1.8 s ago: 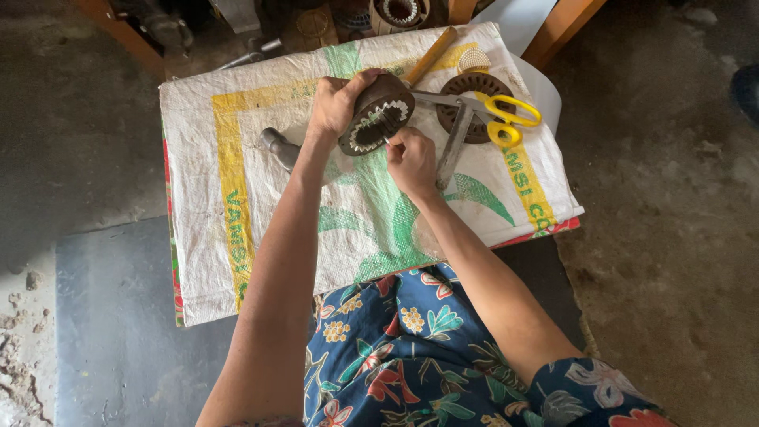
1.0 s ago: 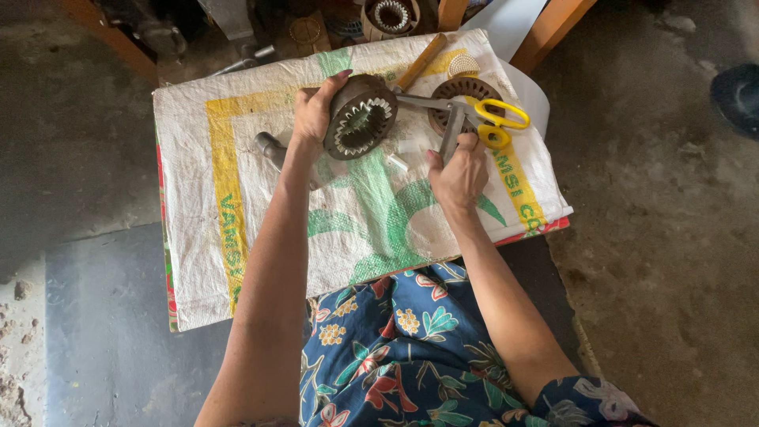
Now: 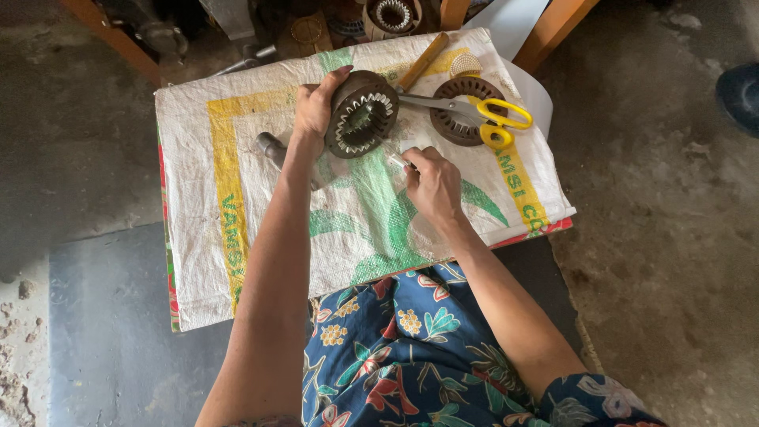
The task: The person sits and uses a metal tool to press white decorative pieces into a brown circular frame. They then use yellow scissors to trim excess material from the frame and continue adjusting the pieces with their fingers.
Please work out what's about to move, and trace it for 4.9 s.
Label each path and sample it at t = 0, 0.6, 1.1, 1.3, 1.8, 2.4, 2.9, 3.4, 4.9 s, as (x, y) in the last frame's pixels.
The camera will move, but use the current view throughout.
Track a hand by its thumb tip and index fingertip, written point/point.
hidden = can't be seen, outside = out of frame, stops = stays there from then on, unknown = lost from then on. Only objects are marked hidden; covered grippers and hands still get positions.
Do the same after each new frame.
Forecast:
flat metal strip tool: (417, 173) (416, 174) (406, 163) (403, 159) (395, 149) stops
left hand: (340, 75)/(350, 73) (345, 73)/(355, 74) (354, 76)/(361, 82) (359, 77)/(359, 101) (360, 76)/(355, 107) (359, 76)/(361, 93) stops
right hand: (410, 166)/(406, 156) (410, 169)/(406, 159) (402, 162)/(395, 151) (407, 150)/(391, 136) (411, 156)/(398, 143) (412, 149)/(403, 145) (425, 162)/(407, 148) (402, 167)/(398, 152) (411, 158)/(395, 140)

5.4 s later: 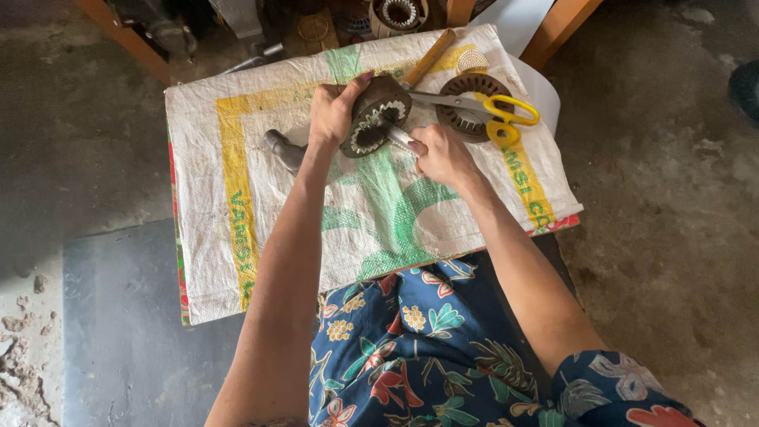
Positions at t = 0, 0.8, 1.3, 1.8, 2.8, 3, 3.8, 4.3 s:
left hand: (366, 76)/(362, 108) (362, 75)/(367, 88) (366, 73)/(369, 91) (367, 71)/(367, 95) stops
right hand: (421, 156)/(418, 156) (427, 141)/(410, 137) (435, 153)/(428, 150) (415, 169)/(400, 134) (437, 178)/(414, 141) (411, 152)/(390, 124) stops

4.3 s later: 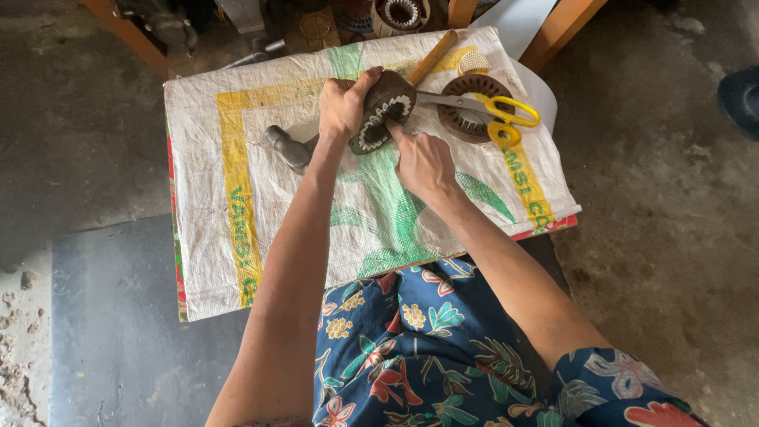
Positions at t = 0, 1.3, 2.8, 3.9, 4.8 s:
flat metal strip tool: hidden hidden (405, 137) (411, 145) (433, 144)
right hand: (416, 150)/(395, 121) (410, 166)/(391, 127) (419, 163)/(395, 127) (422, 181)/(402, 138) (449, 165)/(431, 127)

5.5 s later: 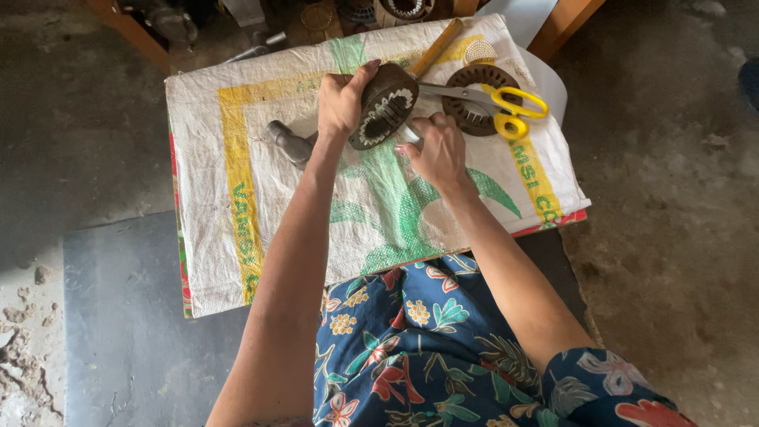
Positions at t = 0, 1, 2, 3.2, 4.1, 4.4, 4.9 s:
flat metal strip tool: (420, 142) (458, 167) stops
left hand: (369, 65)/(373, 76) (371, 66)/(372, 88) (371, 65)/(368, 102) (371, 67)/(372, 93) stops
right hand: (404, 147)/(417, 123) (400, 130)/(399, 133) (399, 129)/(401, 132) (394, 144)/(395, 135) (404, 135)/(404, 138) (409, 133)/(404, 137) (399, 134)/(402, 136)

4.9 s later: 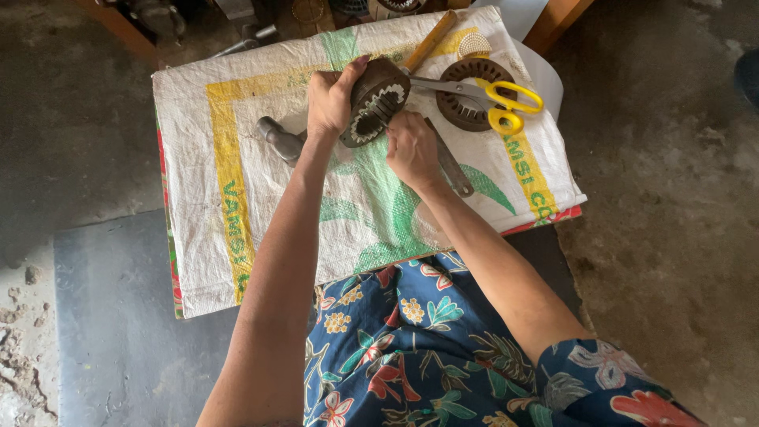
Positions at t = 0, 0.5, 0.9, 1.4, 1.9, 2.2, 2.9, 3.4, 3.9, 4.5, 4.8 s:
right hand: (391, 128)/(395, 130) (390, 127)/(393, 126) (397, 127)/(396, 137) (395, 124)/(390, 130) (388, 130)/(394, 125) (387, 129)/(393, 122) (383, 136)/(392, 129) (391, 126)/(395, 128) (393, 120)/(395, 123) (379, 138)/(396, 83) (379, 139)/(393, 86)

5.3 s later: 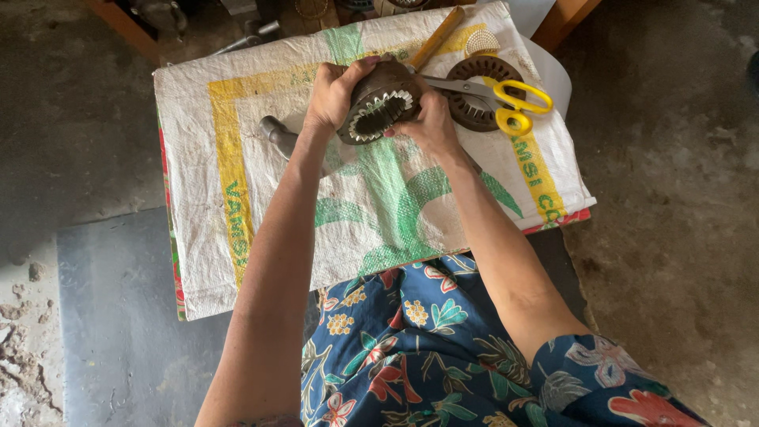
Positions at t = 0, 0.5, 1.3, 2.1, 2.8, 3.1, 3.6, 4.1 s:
brown metal ring with white inserts: (379, 102) (381, 101) (380, 106) (381, 108) (371, 108) (365, 115) (367, 109) (368, 107)
yellow-handled scissors: (491, 94) (491, 94) (491, 94) (491, 94) (491, 94) (491, 94) (482, 91) (484, 169)
left hand: (366, 63)/(373, 73) (366, 62)/(376, 66) (372, 63)/(366, 89) (373, 65)/(370, 88) (345, 66)/(354, 65) (352, 57)/(348, 69) (359, 52)/(339, 75) (367, 59)/(352, 94)
right hand: (383, 134)/(396, 84) (384, 132)/(398, 85) (376, 134)/(403, 85) (380, 141)/(398, 89) (459, 79)/(459, 67) (420, 121)/(421, 111) (420, 91)/(430, 60) (428, 143)/(411, 135)

